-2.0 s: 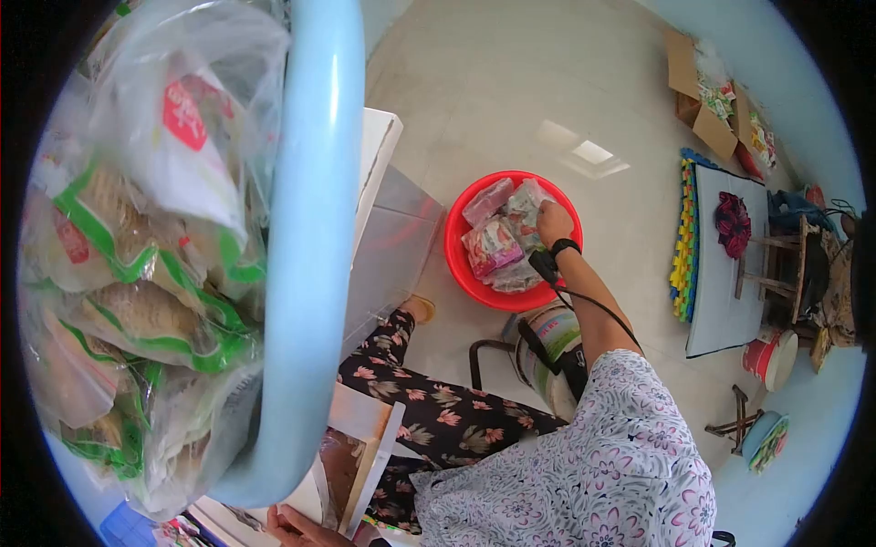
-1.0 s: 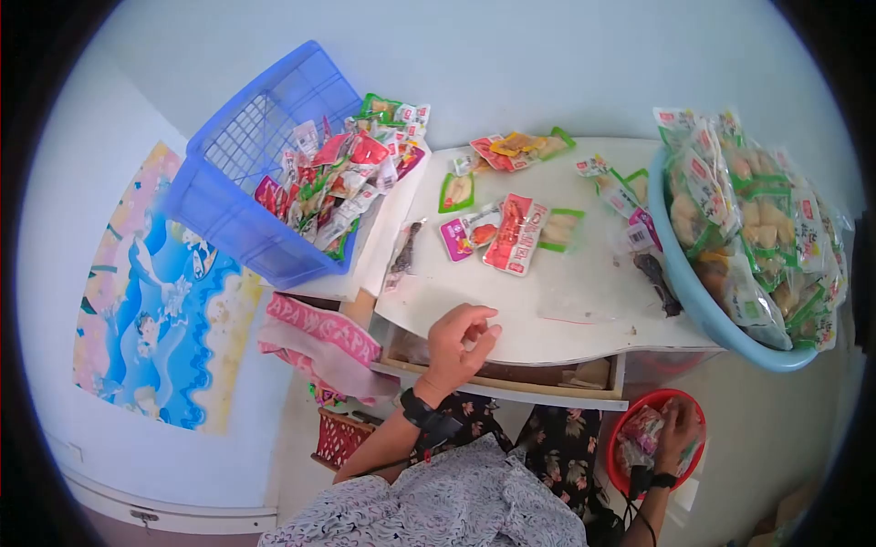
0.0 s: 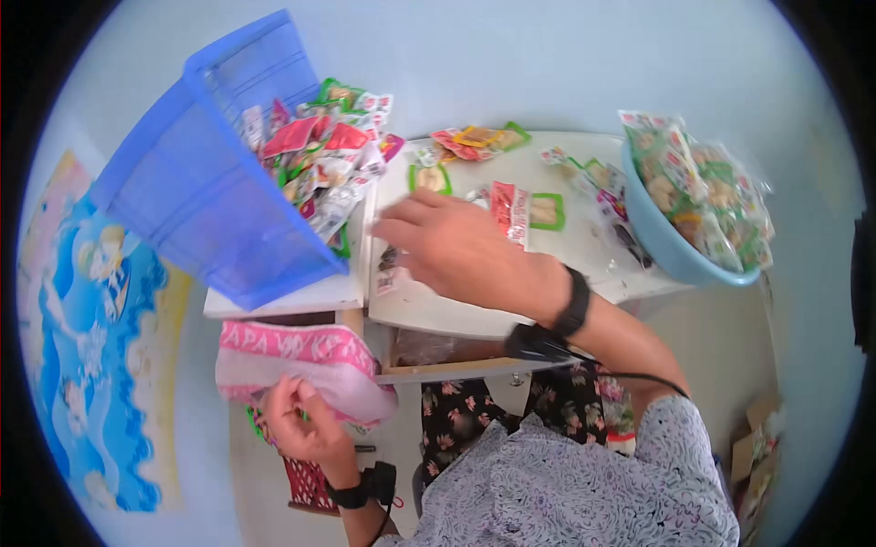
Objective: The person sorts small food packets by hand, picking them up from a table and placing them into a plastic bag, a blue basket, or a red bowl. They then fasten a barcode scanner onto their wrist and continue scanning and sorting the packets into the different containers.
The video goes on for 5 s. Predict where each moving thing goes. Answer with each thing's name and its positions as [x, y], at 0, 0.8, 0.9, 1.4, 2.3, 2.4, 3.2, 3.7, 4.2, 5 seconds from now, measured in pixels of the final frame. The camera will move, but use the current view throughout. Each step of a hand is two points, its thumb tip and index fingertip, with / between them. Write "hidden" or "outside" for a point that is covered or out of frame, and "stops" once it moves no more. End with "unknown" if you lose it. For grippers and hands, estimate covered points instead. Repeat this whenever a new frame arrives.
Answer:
flat pink-red snack packet: [345, 135] [345, 135] [345, 135] [345, 135] [345, 135] [345, 135] [328, 149] [484, 168] [504, 178] [504, 178]
green-edged snack packet: hidden hidden hidden [398, 246] [427, 269] stops
clear packet of dark meat: [389, 265] [389, 265] [389, 265] [389, 265] [389, 265] [389, 265] [389, 265] [389, 265] [389, 265] [397, 231]
left hand: [302, 388]/[285, 374] [286, 392]/[274, 382] [291, 390]/[280, 379] [306, 383]/[298, 373] [318, 373]/[309, 362] [318, 377]/[311, 366] [330, 377]/[322, 368] [331, 378]/[327, 367] [386, 361]/[382, 347] [438, 276]/[407, 227]
right hand: [413, 258]/[378, 229] [323, 207]/[291, 209] [322, 198]/[293, 206] [408, 196]/[380, 194] [344, 132]/[367, 108] [334, 135]/[364, 109] [314, 167]/[320, 150] [486, 186]/[490, 165] [553, 223]/[551, 198] [611, 301]/[610, 285]

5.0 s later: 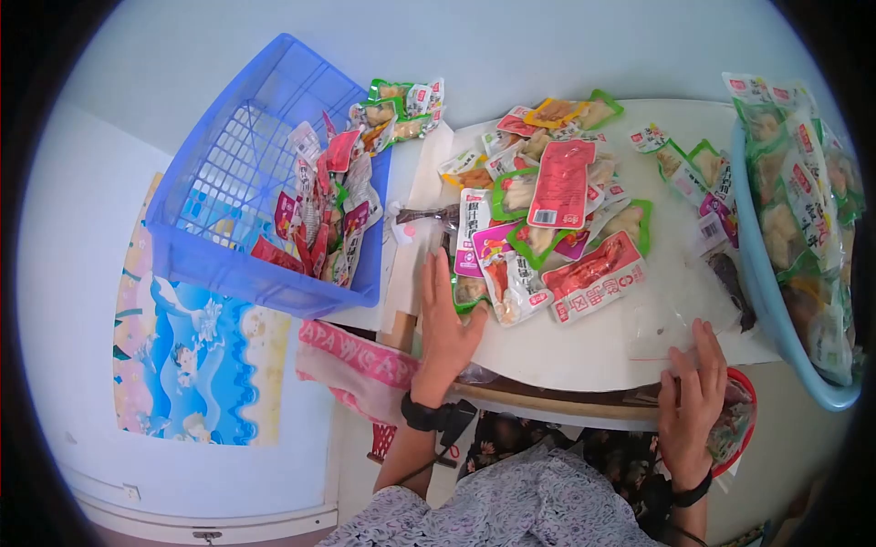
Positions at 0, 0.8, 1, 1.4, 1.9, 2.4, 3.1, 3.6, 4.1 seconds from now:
flat pink-red snack packet: [561, 183] [597, 185] stops
white and orange snack packet with magenta top: [509, 275] [554, 272] stops
red snack packet with white lettered edge: [594, 276] [622, 276] stops
green-edged snack packet: [469, 289] [517, 263] stops
yellow-orange snack packet: [467, 171] [496, 150] [490, 152] [490, 152] [490, 152] [490, 152] [490, 152] [490, 152] hidden
clear packet of dark meat: [445, 246] [485, 208] [491, 212] [491, 212] [491, 212] [491, 212] [491, 212] [491, 212] hidden
left hand: [477, 304]/[440, 252] [516, 272]/[519, 210] [505, 297]/[508, 235] [471, 357]/[471, 334] [541, 410]/[555, 399] [564, 430]/[593, 423] [230, 485]/[231, 472] [482, 393]/[493, 375] outside
right hand: [676, 376]/[679, 357] [667, 361]/[667, 336] [669, 388]/[671, 366] [568, 469]/[560, 457] [466, 518]/[437, 504] [396, 500]/[379, 486] outside outside [545, 483]/[533, 471]

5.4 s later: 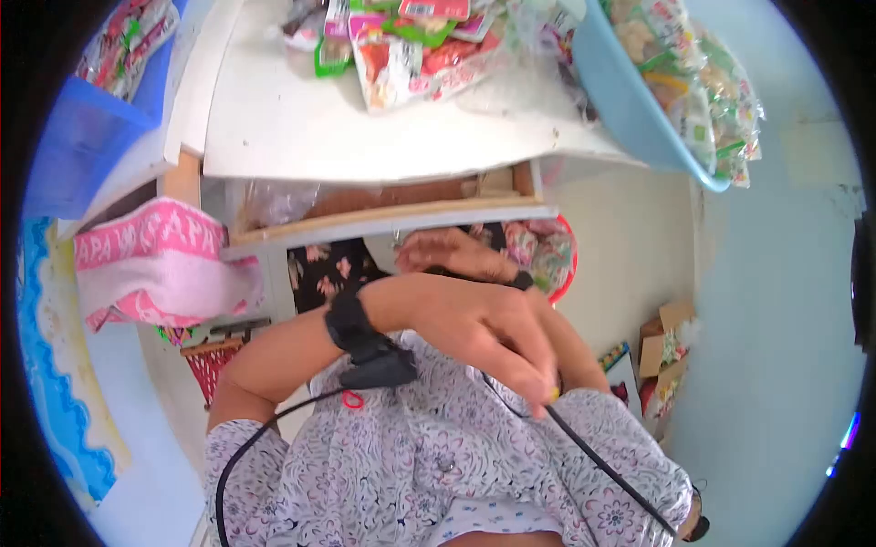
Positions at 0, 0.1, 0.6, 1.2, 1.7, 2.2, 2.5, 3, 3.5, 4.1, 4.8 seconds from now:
left hand: [536, 406]/[537, 411] [475, 400]/[486, 406] [413, 355]/[434, 363] [455, 307]/[474, 303] [432, 310]/[442, 304] [425, 301]/[428, 301] [436, 343]/[457, 323] [445, 381]/[470, 379] [499, 329]/[510, 324] [553, 325]/[542, 329] [565, 342]/[558, 345]
right hand: [415, 258]/[399, 257] [412, 257]/[398, 255] [484, 279]/[470, 268] [407, 425]/[382, 421] [395, 387]/[369, 386] [394, 283]/[371, 284] [427, 259]/[418, 265] [572, 230]/[569, 221] [589, 206]/[589, 199] [602, 198]/[599, 191] [566, 219]/[562, 212]

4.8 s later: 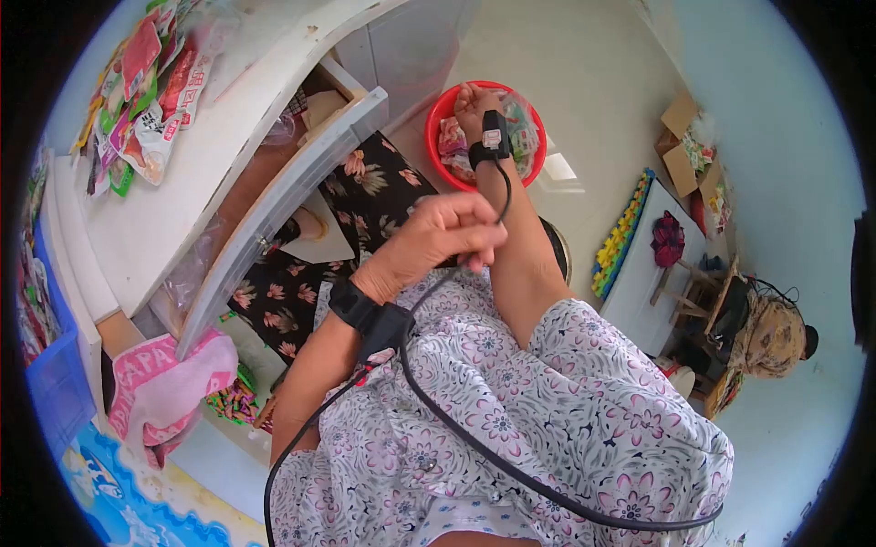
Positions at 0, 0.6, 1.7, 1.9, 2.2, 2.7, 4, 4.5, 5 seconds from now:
black wrist scanner with strap and cable: [494, 134] [494, 134] [494, 134] [494, 134] [494, 134] [494, 134] [512, 182] [500, 151] [500, 150]
left hand: [497, 231]/[496, 239] [478, 164]/[466, 134] [518, 176]/[518, 172] [517, 179]/[516, 176] [520, 176]/[521, 174] [513, 168]/[515, 167] [508, 110]/[498, 93] [508, 160]/[500, 132] [488, 151]/[483, 144]
right hand: [475, 83]/[465, 79] [469, 49]/[468, 41] [438, 207]/[435, 199] [435, 211]/[432, 202] [431, 215]/[427, 207] [442, 183]/[430, 188] [427, 98]/[421, 92] [448, 68]/[442, 64] [445, 91]/[438, 84]

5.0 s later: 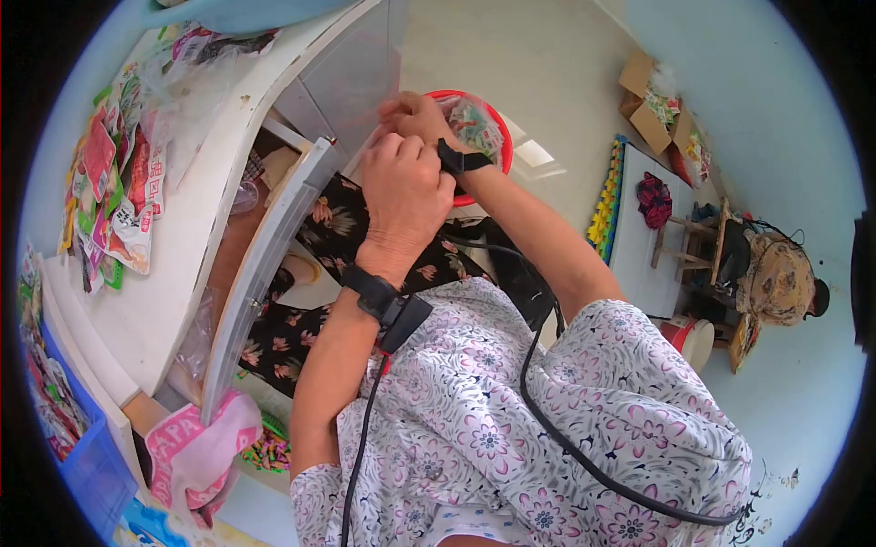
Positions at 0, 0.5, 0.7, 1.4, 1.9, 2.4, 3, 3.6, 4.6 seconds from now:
black wrist scanner with strap and cable: [449, 167] [430, 176] [434, 173] [413, 160] [400, 164] [395, 168] [393, 173] [423, 161] [380, 166]
left hand: [439, 170]/[431, 166] [423, 170]/[416, 164] [428, 167]/[423, 160] [404, 168]/[399, 167] [395, 170]/[384, 171] [387, 173]/[376, 175] [392, 177]/[378, 184] [407, 191]/[381, 142] [378, 169]/[390, 149]
right hand: [391, 117]/[383, 111] [390, 125]/[384, 115] [415, 124]/[406, 116] [400, 162]/[386, 163] [392, 176]/[375, 172] [406, 193]/[393, 195] [404, 205]/[402, 208] [438, 150]/[412, 150] [492, 140]/[482, 136]

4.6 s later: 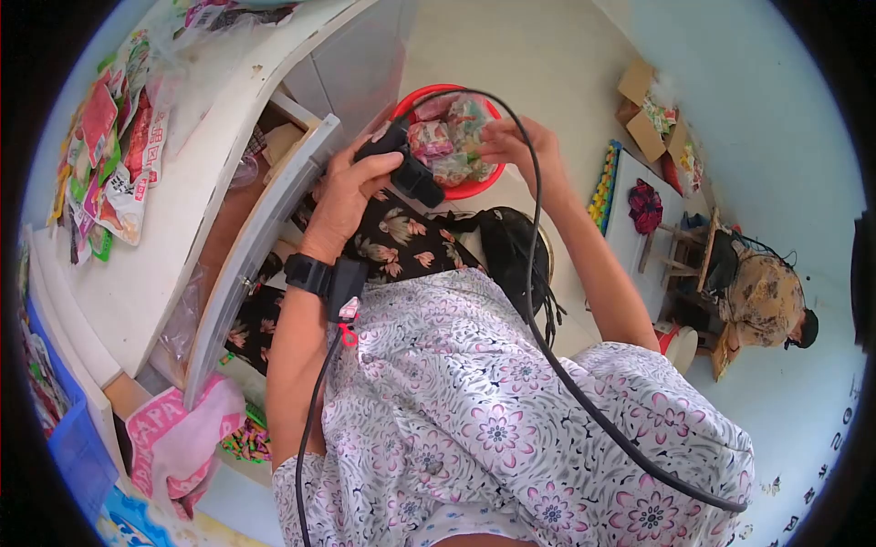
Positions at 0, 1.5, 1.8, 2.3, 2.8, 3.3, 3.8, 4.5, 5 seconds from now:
black wrist scanner with strap and cable: [387, 148] [403, 153] [410, 146] [399, 152] [404, 151] [405, 150] [429, 133] [276, 137] [245, 138]
left hand: [386, 149]/[398, 132] [416, 146]/[373, 116] [404, 122]/[400, 121] [415, 131]/[399, 148] [421, 131]/[396, 157] [418, 124]/[399, 158] [394, 158]/[399, 154] [306, 252]/[278, 247] [267, 259]/[250, 252]
right hand: [498, 132]/[488, 127] [424, 175]/[406, 162] [436, 165]/[415, 154] [471, 193]/[458, 174] [435, 182]/[420, 167] [422, 180]/[421, 172] [414, 172]/[403, 158] [283, 186]/[259, 174] [242, 190]/[219, 186]

